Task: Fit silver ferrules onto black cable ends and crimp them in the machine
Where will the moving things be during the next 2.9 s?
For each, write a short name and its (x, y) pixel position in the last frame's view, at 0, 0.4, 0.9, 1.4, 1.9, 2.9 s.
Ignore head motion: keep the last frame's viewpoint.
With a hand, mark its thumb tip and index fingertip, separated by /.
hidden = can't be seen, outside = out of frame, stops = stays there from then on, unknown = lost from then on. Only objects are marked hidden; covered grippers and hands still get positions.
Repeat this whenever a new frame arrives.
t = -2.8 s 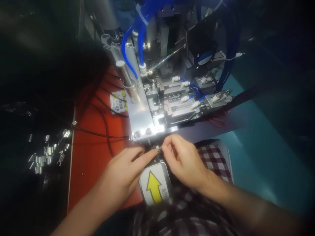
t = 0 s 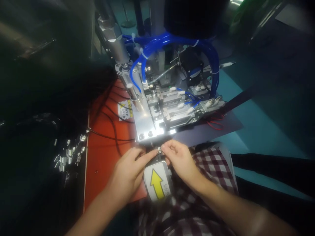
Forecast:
black cable with silver tip: (158, 150) (158, 150) (154, 151) (156, 151) (154, 153) (152, 154)
left hand: (145, 160)/(156, 153) (145, 160)/(155, 155) (138, 161)/(149, 156) (139, 160)/(149, 155) (137, 160)/(144, 156) (123, 168)/(136, 159)
right hand: (161, 145)/(165, 154) (165, 140)/(167, 154) (162, 145)/(165, 153) (166, 140)/(166, 153) (162, 144)/(165, 153) (159, 148)/(166, 154)

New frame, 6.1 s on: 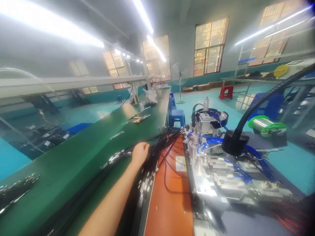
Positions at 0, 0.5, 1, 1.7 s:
black cable with stripped end: hidden (153, 142) (138, 146) outside
left hand: (153, 147)/(151, 144) (154, 135)/(153, 133) (148, 155)/(156, 155) outside

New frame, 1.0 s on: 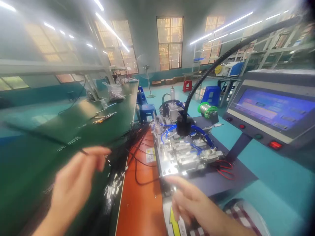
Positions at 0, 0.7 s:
black cable with stripped end: (84, 152) outside
left hand: (100, 160)/(112, 156) outside
right hand: (171, 196)/(164, 185) outside

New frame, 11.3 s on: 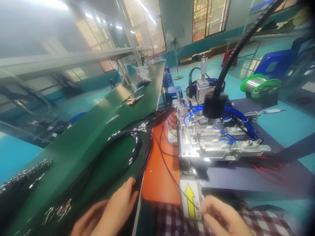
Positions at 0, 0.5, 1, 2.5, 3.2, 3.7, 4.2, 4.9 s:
black cable with stripped end: hidden hidden (179, 188) (167, 182) (164, 183) (166, 179) (166, 179) (167, 177)
left hand: (136, 192)/(136, 187) (150, 165)/(147, 166) (156, 181)/(151, 188) (194, 201)/(199, 212) (191, 204)/(193, 206) (194, 198)/(197, 203) (193, 198)/(195, 207) (192, 197)/(194, 200)

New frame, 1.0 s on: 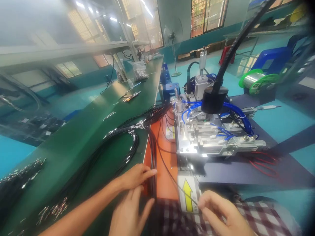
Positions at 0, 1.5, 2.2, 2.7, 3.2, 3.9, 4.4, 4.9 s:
black cable with stripped end: (176, 184) (165, 178) (162, 180) (164, 175) (164, 176) (164, 173) (167, 169) (166, 170)
left hand: (154, 177)/(148, 184) (192, 196)/(196, 206) (188, 199)/(191, 201) (192, 193)/(195, 198) (191, 193)/(192, 202) (190, 192)/(191, 195) (191, 189)/(190, 190) (191, 189)/(191, 190)
right hand: (200, 210)/(201, 214) (202, 198)/(198, 190) (195, 189)/(193, 194) (201, 195)/(193, 184) (197, 190)/(196, 192) (193, 190)/(196, 198) (193, 188)/(198, 195) (194, 187)/(194, 189)

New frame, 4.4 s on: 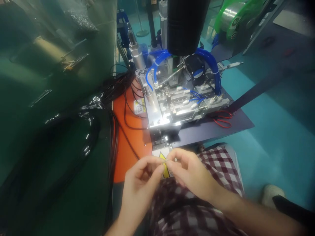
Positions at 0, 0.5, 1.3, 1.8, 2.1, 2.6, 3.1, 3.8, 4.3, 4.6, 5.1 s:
black cable with stripped end: (134, 153) (133, 154) (132, 151) (132, 151) (128, 157) (129, 153) (130, 156) (130, 155) (133, 153) (135, 151) (130, 151)
left hand: (163, 166)/(163, 167) (164, 166)/(163, 167) (161, 164)/(159, 165) (162, 163)/(162, 167) (162, 166)/(164, 169) (160, 162)/(160, 166) (161, 169)/(164, 168) (164, 171)/(165, 172) (162, 170)/(162, 168) (159, 173)/(161, 173) (159, 173)/(157, 171)
right hand: (165, 164)/(171, 169) (166, 162)/(167, 163) (161, 162)/(163, 165) (163, 163)/(167, 169) (164, 162)/(168, 168) (170, 161)/(170, 164) (170, 166)/(168, 172) (167, 167)/(171, 173) (164, 166)/(172, 173) (162, 175)/(175, 176) (159, 166)/(161, 169)

